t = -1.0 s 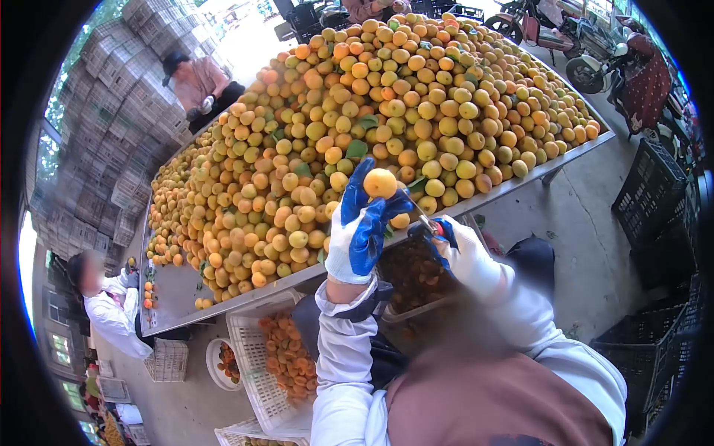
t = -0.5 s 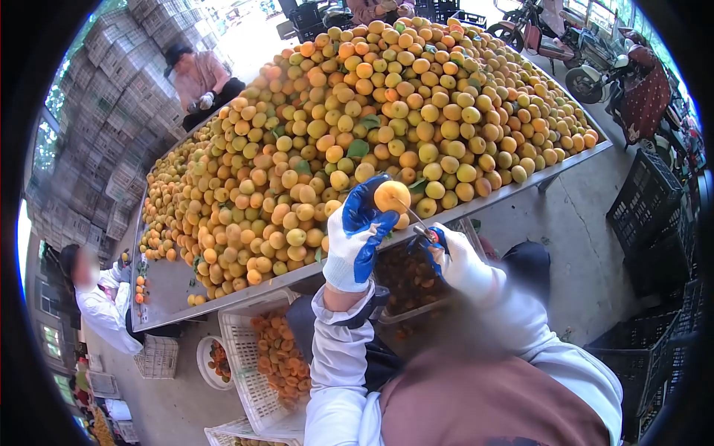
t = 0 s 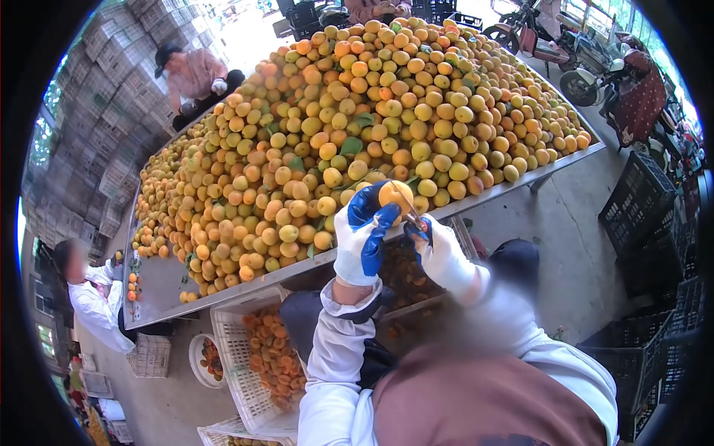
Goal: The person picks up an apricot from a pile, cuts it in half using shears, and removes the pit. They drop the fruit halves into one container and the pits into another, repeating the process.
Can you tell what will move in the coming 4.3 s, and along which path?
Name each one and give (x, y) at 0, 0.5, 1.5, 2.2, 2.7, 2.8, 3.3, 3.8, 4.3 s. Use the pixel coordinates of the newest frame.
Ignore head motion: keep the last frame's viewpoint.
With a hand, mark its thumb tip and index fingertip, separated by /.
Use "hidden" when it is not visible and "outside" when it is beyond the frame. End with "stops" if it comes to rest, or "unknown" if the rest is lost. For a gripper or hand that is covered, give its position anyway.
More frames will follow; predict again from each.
orange apricot: (395, 197) (394, 191) (415, 197) (420, 199) (417, 194) (416, 194) (405, 194) (424, 208) (445, 221)
shears with orange handles: (416, 220) (415, 225) (424, 216) (419, 200) (425, 210) (424, 210) (442, 198) (462, 186) (456, 181)
left hand: (395, 207)/(391, 185) (389, 199)/(398, 187) (407, 193)/(410, 181) (408, 197)/(422, 194) (422, 200)/(418, 180) (419, 199)/(418, 183) (417, 203)/(412, 192) (435, 212)/(425, 197) (468, 239)/(453, 202)
right hand: (415, 237)/(415, 234) (413, 240)/(413, 233) (419, 232)/(418, 228) (415, 228)/(407, 238) (416, 230)/(419, 225) (415, 232)/(418, 228) (406, 236)/(403, 247) (452, 204)/(447, 204) (451, 204)/(438, 211)

